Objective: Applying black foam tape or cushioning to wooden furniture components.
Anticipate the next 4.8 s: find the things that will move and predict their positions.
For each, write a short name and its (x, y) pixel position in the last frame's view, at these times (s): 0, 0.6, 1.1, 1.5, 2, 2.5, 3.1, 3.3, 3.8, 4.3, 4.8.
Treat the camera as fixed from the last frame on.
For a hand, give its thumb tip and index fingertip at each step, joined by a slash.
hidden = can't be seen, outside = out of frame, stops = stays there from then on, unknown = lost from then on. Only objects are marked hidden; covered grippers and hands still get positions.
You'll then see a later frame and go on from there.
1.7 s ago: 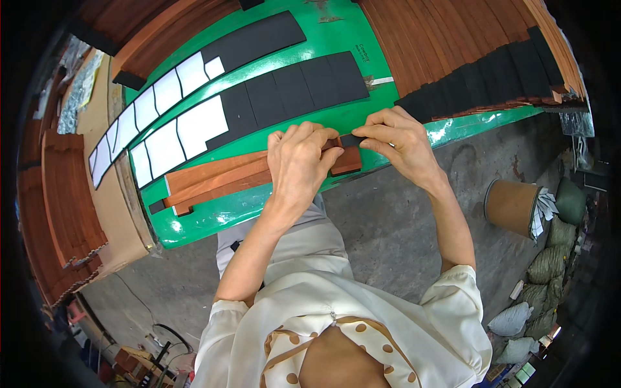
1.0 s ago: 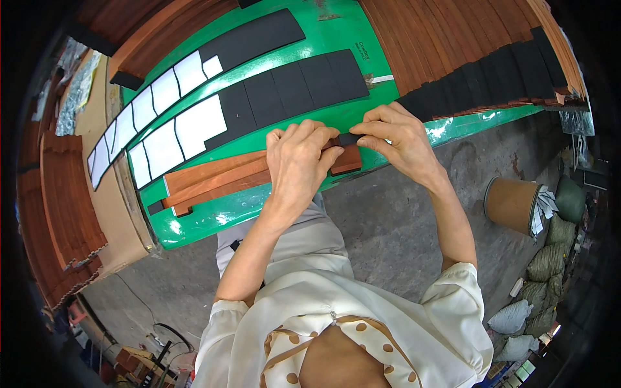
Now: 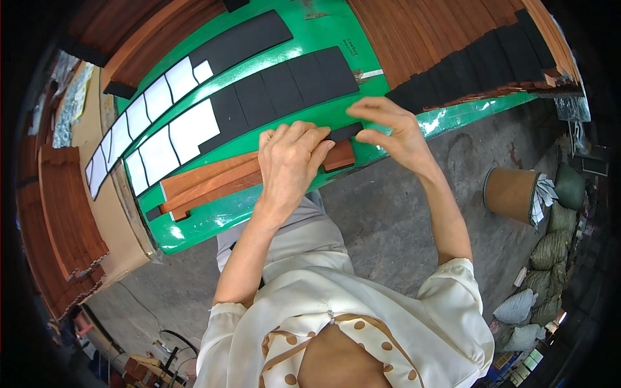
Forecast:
tapered wooden slat: (248, 170) (246, 169) (247, 169) (247, 169) (247, 169) (254, 167) (277, 155) (256, 166) (249, 160) (254, 152) (227, 167)
long black foam strip: (344, 132) (347, 132) (347, 131) (346, 131) (347, 132) (359, 125) (366, 126) (365, 124) hidden hidden hidden
right hand: (360, 133)/(355, 113) (359, 135)/(358, 118) (362, 133)/(359, 121) (362, 132)/(359, 122) (361, 131)/(356, 121) (343, 127)/(353, 112) (384, 112)/(373, 110) (373, 115)/(369, 115) (368, 142)/(373, 123) (354, 106)/(354, 86) (323, 119)/(311, 110)

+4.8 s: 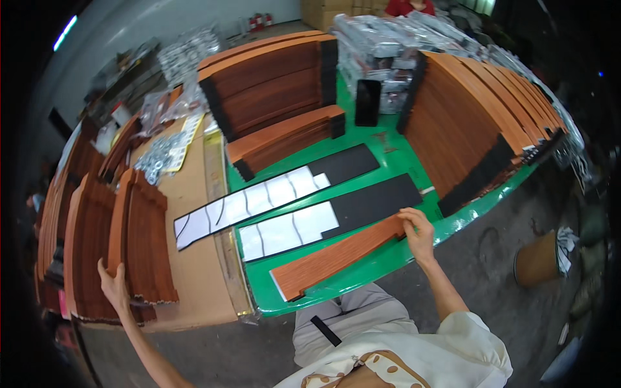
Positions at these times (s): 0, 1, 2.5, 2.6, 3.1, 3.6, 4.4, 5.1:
long black foam strip: hidden (331, 232) (360, 198) (365, 209) (385, 254) (409, 248) (405, 225) (404, 225)
left hand: (117, 266)/(102, 258) (289, 294)/(282, 276) (287, 242)/(294, 230) (311, 238)/(312, 223) (375, 264)/(379, 256) (407, 263)/(401, 244) (399, 232)/(396, 224) (399, 232)/(397, 224)
right hand: (407, 221)/(401, 216) (346, 265)/(341, 252) (369, 193)/(366, 194) (376, 205)/(372, 205) (402, 249)/(391, 247) (419, 252)/(418, 240) (414, 225)/(410, 215) unknown

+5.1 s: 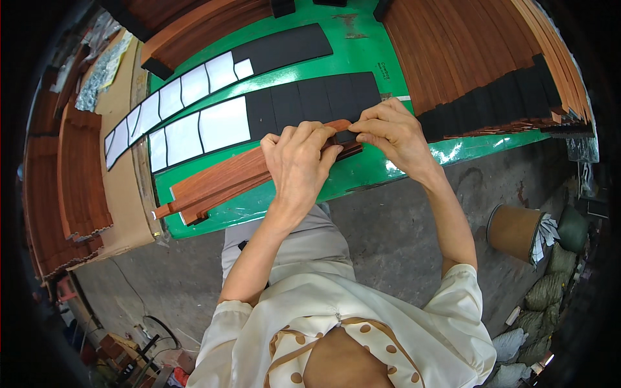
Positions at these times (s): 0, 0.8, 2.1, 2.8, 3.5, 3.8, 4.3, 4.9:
tapered wooden slat: (260, 175) (260, 176) (263, 173) (215, 175) stops
long black foam strip: (344, 138) (352, 135) (357, 133) (348, 133) stops
short black foam pad: hidden hidden hidden (207, 57) (241, 55) (238, 51) (145, 140) (153, 219)
left hand: (335, 147)/(331, 135) (338, 147)/(331, 135) (335, 150)/(346, 133) (301, 184)/(306, 147) (247, 115)/(249, 100) (245, 114)/(246, 93) (172, 138)/(174, 135) (171, 221)/(155, 199)

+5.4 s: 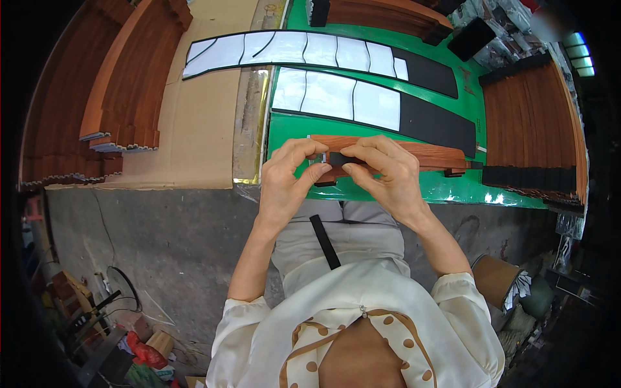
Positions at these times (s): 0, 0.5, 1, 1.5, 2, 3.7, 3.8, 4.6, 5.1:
tapered wooden slat: (423, 161) (421, 160) (421, 161) (424, 161) (390, 157) (435, 156) stops
tapered wooden slat: hidden hidden hidden hidden hidden (404, 137) (414, 159) stops
long black foam strip: (475, 165) (475, 165) (475, 166) (477, 166) (461, 161) hidden hidden hidden hidden
short black foam pad: (339, 159) (333, 160) (333, 160) (341, 157) (325, 154) hidden hidden hidden hidden
short black foam pad: hidden hidden hidden hidden hidden hidden hidden (425, 55) (396, 55)
left hand: (325, 168)/(318, 149) (326, 168)/(318, 151) (327, 169)/(319, 152) (319, 166)/(334, 154) (292, 148)/(294, 147) (297, 172)/(302, 144) (320, 181)/(325, 154) (345, 143)/(346, 97) (347, 97)/(355, 81)
right hand: (347, 170)/(348, 153) (350, 168)/(345, 151) (347, 170)/(345, 154) (358, 172)/(350, 158) (478, 153)/(483, 148) (424, 174)/(432, 163) (423, 173)/(432, 159) (425, 155)/(433, 118) (402, 66)/(400, 63)

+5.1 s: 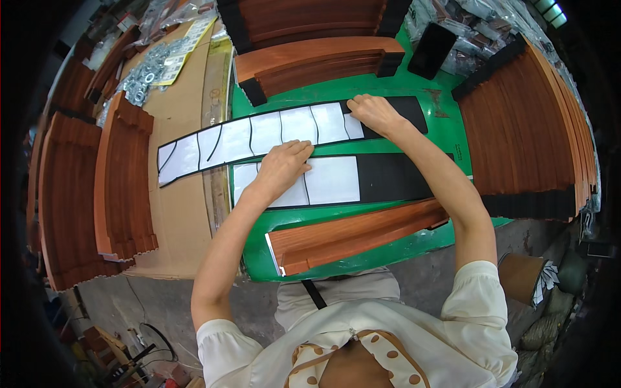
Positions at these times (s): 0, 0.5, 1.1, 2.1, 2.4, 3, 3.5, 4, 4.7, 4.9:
tapered wooden slat: (364, 239) (364, 239) (364, 239) (364, 239) (364, 239) (384, 241) stops
short black foam pad: (346, 106) (347, 104) (346, 108) (343, 312) (329, 310) (294, 266) (296, 263) stops
left hand: (306, 169)/(310, 149) (303, 165)/(307, 147) (302, 167)/(302, 152) (337, 309)/(331, 299) (320, 308)/(306, 293) (293, 264)/(284, 250) (293, 264)/(285, 252) (292, 264)/(285, 252) (293, 265)/(295, 257) (289, 264)/(294, 258)
right hand: (359, 112)/(357, 108) (360, 95)/(359, 97) (350, 112)/(345, 103) (353, 301)/(346, 298) (341, 297)/(331, 291) (314, 263)/(304, 251) (315, 260)/(302, 250) (315, 262)/(303, 251) (324, 264)/(312, 260) (320, 266)/(309, 261)

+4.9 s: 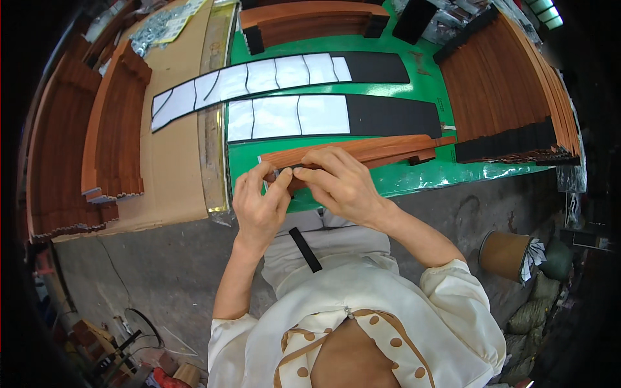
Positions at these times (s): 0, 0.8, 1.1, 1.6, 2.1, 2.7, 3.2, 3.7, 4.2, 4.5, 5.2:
tapered wooden slat: (374, 155) (361, 164) stops
left hand: (281, 186)/(288, 171) (302, 142)/(326, 119) (302, 145)/(331, 123) stops
right hand: (314, 183)/(303, 171) (367, 114)/(344, 103) (366, 115)/(343, 105) (365, 115)/(350, 110) (368, 115)/(347, 104) (366, 111)/(346, 110) (369, 114)/(351, 104) (361, 117)/(350, 108) (361, 116)/(348, 109) (362, 115)/(350, 108) (356, 113)/(353, 106)

